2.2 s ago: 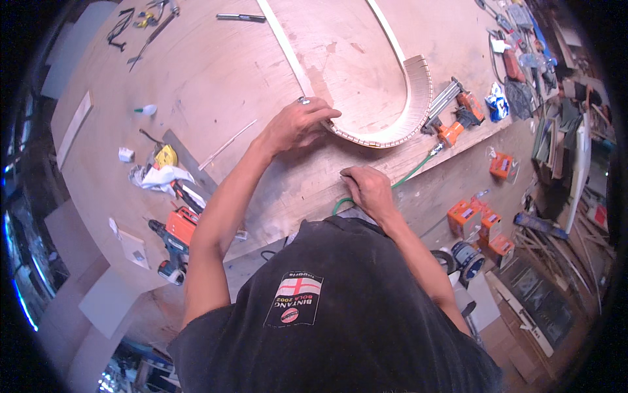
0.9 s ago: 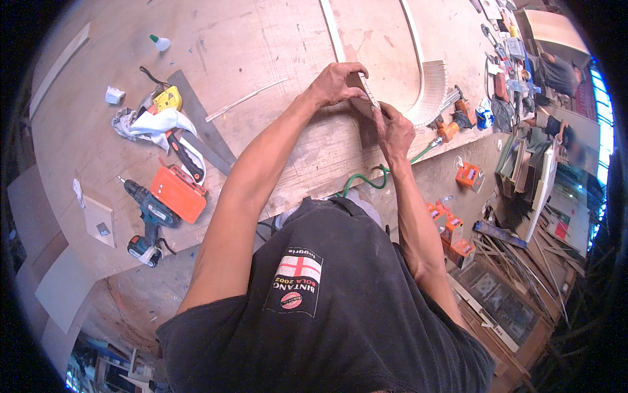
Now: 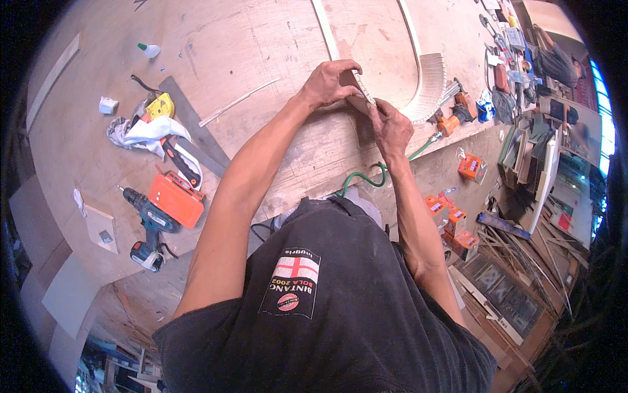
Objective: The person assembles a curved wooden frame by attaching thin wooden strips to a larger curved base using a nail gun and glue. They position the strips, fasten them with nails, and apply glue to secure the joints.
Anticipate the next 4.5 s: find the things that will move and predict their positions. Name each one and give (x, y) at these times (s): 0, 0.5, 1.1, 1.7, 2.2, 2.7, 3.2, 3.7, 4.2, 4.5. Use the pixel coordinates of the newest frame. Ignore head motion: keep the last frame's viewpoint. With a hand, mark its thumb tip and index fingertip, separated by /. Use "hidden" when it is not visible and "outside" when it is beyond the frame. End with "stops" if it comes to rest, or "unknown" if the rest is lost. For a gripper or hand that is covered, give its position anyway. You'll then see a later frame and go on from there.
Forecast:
left hand: (361, 96)/(359, 73) (360, 94)/(359, 73) (359, 93)/(359, 72) (340, 87)/(348, 61) (327, 90)/(319, 58) (384, 155)/(383, 156) (484, 176)/(475, 178) (524, 173)/(519, 171) (542, 144)/(536, 141) (533, 110)/(526, 107)
right hand: (372, 107)/(377, 101) (372, 106)/(376, 102) (370, 106)/(376, 100) (356, 107)/(366, 91) (373, 106)/(375, 96) (439, 186)/(435, 187) (484, 206)/(481, 200) (528, 185)/(520, 175) (546, 139)/(541, 132) (547, 117)/(540, 100)

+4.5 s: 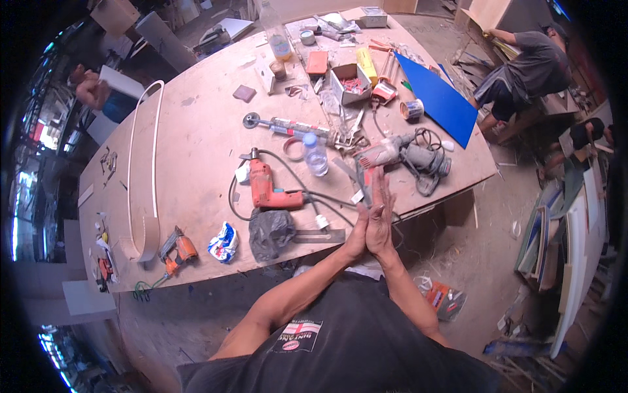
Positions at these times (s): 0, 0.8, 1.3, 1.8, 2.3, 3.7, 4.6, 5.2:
small white glue bottle with bare nozzle: (447, 145) (447, 145) (447, 145) (457, 146) (437, 67) (63, 279) (110, 311) (151, 314)
left hand: (362, 206)/(386, 200) (275, 299)/(283, 305) (287, 337)/(295, 348) (292, 341)/(291, 343) (261, 317)/(263, 317) (209, 347)/(217, 348) (109, 311)/(108, 309) (147, 311)/(148, 309)
right hand: (382, 206)/(383, 171) (412, 197)/(409, 205) (423, 157)/(421, 153) (456, 151)/(457, 144) (450, 73)/(437, 63) (65, 280)/(62, 274) (106, 274)/(105, 272) (111, 212)/(112, 202)

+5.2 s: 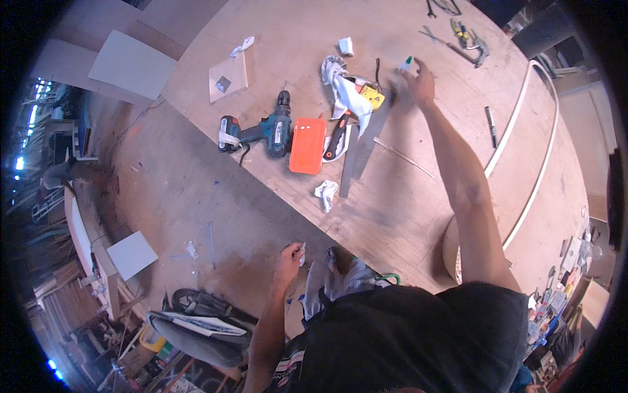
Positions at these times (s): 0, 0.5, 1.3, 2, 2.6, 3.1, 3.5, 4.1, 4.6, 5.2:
small glue bottle with green cap: (404, 69) (432, 163) (480, 357) (479, 359) (463, 320) (452, 302) (453, 298) (448, 296) (443, 296) (453, 294)
green glue bottle cap: (409, 60) (451, 156) (493, 369) (493, 361) (476, 316) (460, 294) (458, 288) (451, 284) (444, 286) (421, 231)
small white glue bottle with bare nozzle: (301, 255) (320, 258) (437, 335) (507, 337) hidden hidden hidden hidden hidden hidden
left hand: (305, 252)/(303, 247) (322, 252)/(321, 246) (440, 324)/(446, 319) (499, 338)/(502, 332) (456, 311)/(462, 306) (441, 295)/(444, 288) (446, 291)/(437, 286) (443, 285)/(440, 279) (446, 287)/(441, 281) (420, 231)/(415, 229)
right hand: (402, 72)/(415, 63) (436, 156)/(433, 146) (483, 349)/(489, 337) (483, 353)/(483, 346) (459, 313)/(453, 300) (445, 296)/(433, 292) (443, 294)/(433, 292) (432, 290)/(433, 287) (430, 288)/(435, 288) (443, 292)/(450, 288)

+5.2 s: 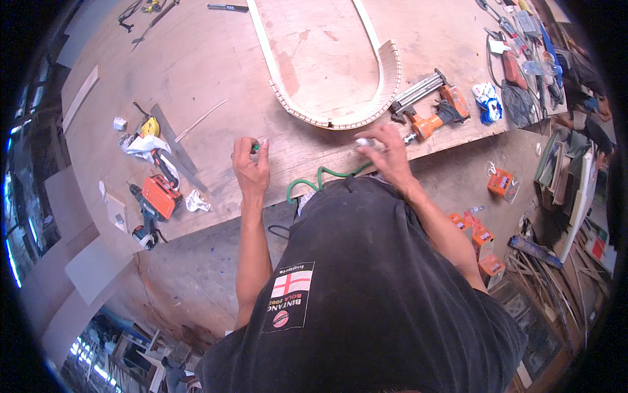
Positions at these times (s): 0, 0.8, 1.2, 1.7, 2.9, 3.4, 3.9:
small glue bottle with green cap: (365, 141) (384, 129) stops
green glue bottle cap: (255, 147) (237, 157) stops
left hand: (264, 143)/(258, 148) (330, 138)/(331, 114) (330, 134)/(330, 122) (328, 133)/(330, 121) (321, 133)/(329, 123) (318, 131)/(328, 127) (315, 135)/(324, 128)
right hand: (361, 149)/(363, 138) (382, 141)/(396, 120) (351, 142)/(353, 118) (340, 134)/(341, 122) (338, 134)/(336, 123) (354, 131)/(353, 111) (381, 148)/(389, 127)

